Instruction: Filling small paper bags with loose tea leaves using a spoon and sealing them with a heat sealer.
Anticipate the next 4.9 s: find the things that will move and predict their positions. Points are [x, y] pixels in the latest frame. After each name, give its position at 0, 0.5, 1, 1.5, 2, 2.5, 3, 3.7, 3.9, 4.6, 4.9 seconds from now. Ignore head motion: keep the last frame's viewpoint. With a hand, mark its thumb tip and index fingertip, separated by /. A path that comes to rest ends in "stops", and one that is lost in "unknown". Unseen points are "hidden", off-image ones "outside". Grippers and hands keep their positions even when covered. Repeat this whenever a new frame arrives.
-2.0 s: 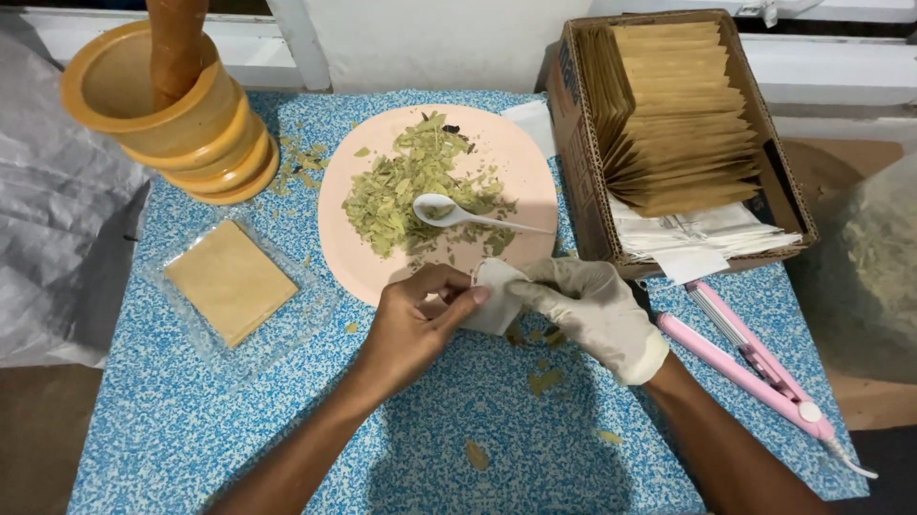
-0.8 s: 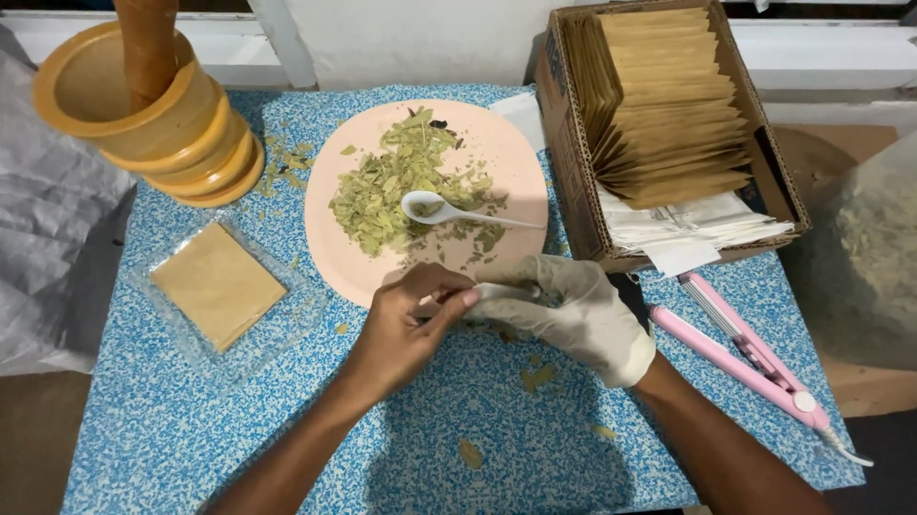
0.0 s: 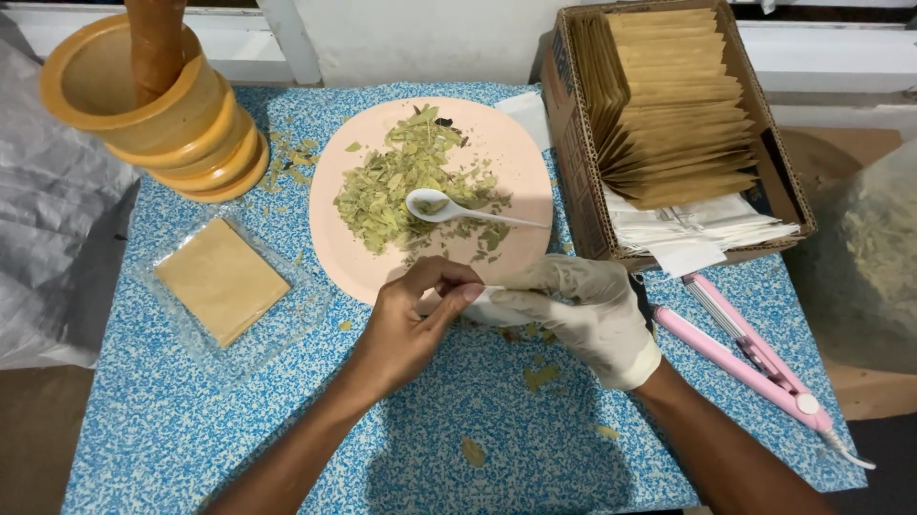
white filter tea bag: [497, 306] [516, 311] [526, 288] [502, 323] [503, 311] [499, 322] [498, 314] [498, 315] [498, 308] [500, 290] [499, 284]
left hand: [477, 291]/[478, 285] [474, 311]/[479, 308] [456, 273]/[459, 251] [492, 305]/[484, 274] [493, 303]/[487, 296] [485, 305]/[482, 299] [486, 301]/[483, 293] [477, 294]/[474, 292] [479, 296]/[480, 290] [470, 288]/[473, 272] [472, 286]/[473, 273]
right hand: [501, 289]/[497, 284] [523, 274]/[520, 259] [508, 283]/[507, 273] [492, 296]/[497, 285] [498, 291]/[497, 281] [495, 287]/[498, 288] [508, 287]/[499, 286] [510, 290]/[502, 280] [513, 286]/[507, 275] [626, 356]/[658, 310] [684, 360]/[756, 285]

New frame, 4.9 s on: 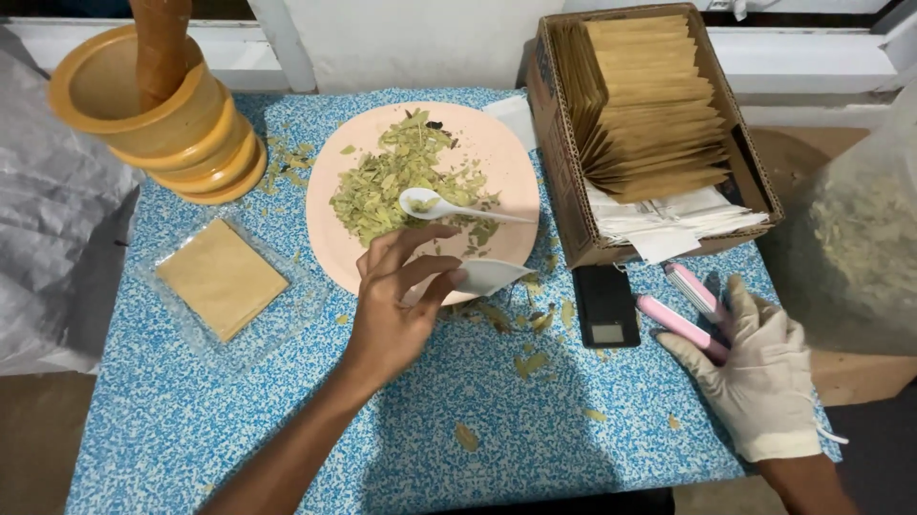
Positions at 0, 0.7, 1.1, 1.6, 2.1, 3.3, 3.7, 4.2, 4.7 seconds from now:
white filter tea bag: [489, 276] [485, 274] [479, 272] [482, 264] [490, 269] [486, 292] [484, 294] [488, 286] [487, 287]
pink heat sealer: [715, 330] [703, 341] [566, 292] [526, 268] [528, 276] [526, 278] [525, 283] [531, 274] [531, 276]
left hand: [463, 279]/[463, 266] [458, 276]/[457, 265] [453, 272]/[452, 261] [458, 271]/[457, 260] [465, 285]/[470, 275] [468, 288]/[472, 279] stops
right hand: [667, 347]/[733, 274] [661, 361]/[692, 293] [543, 341]/[564, 246] [548, 230]/[518, 225] [501, 304]/[509, 250] [524, 274]/[507, 268] [514, 291]/[531, 271] [509, 286]/[531, 274] [506, 289]/[535, 280]

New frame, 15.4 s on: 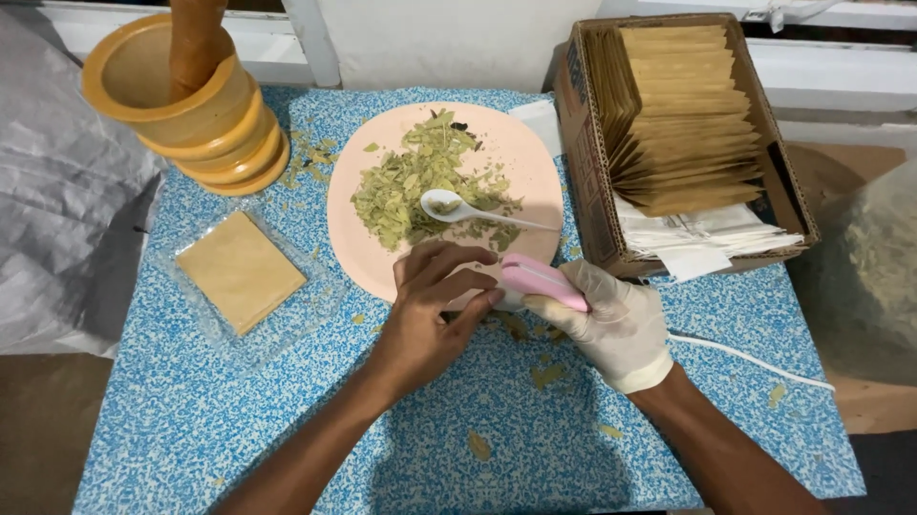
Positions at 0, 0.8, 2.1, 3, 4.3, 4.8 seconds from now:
white filter tea bag: [512, 299] [510, 299] [510, 279] [495, 265] [442, 258] [358, 218]
pink heat sealer: [559, 289] [558, 290] [729, 358] [749, 351] stops
left hand: [499, 294]/[493, 293] [499, 292]/[492, 294] [481, 287]/[475, 276] [465, 270]/[465, 263] [443, 268]/[445, 271] [362, 213]/[365, 226]
right hand: [533, 301]/[559, 292] [543, 303]/[563, 294] [686, 371]/[693, 326] [529, 336]/[562, 306] [470, 295]/[488, 272] [372, 320]/[374, 329]

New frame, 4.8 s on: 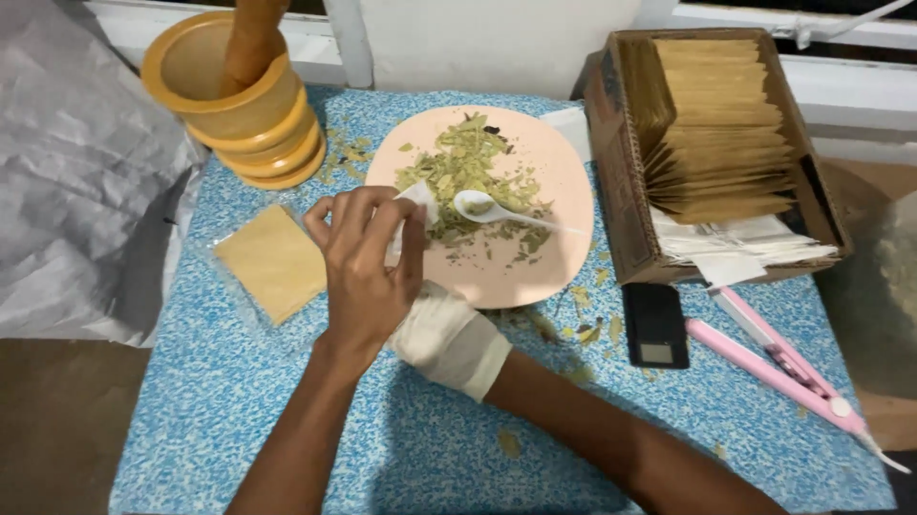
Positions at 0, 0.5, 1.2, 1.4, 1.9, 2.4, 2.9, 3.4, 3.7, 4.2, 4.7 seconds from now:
white filter tea bag: [413, 212] [405, 199] [399, 196] [404, 202] [449, 226] [479, 244] [494, 267] [510, 290] [510, 290] [510, 293] [498, 309]
brown paper sachet: [275, 263] [275, 263] [293, 255] [294, 255] [459, 300] [551, 346] [554, 345] [538, 342] [539, 344] [543, 347] [545, 357]
left hand: [417, 207]/[419, 219] [410, 198]/[409, 208] [404, 193]/[406, 206] [405, 195]/[407, 206] [454, 225]/[449, 234] [487, 254]/[484, 258] [540, 308]/[532, 308] [529, 294]/[522, 296] [526, 295]/[524, 298] [530, 299]/[525, 298] [539, 312]/[530, 307]
right hand: [409, 314]/[411, 322] [393, 307]/[393, 315] [397, 307]/[395, 315] [404, 308]/[400, 315] [462, 298]/[450, 295] [557, 291]/[551, 281] [554, 299]/[547, 288] [556, 303]/[552, 298] [557, 298]/[551, 298] [556, 294]/[553, 306] [562, 298]/[558, 312]

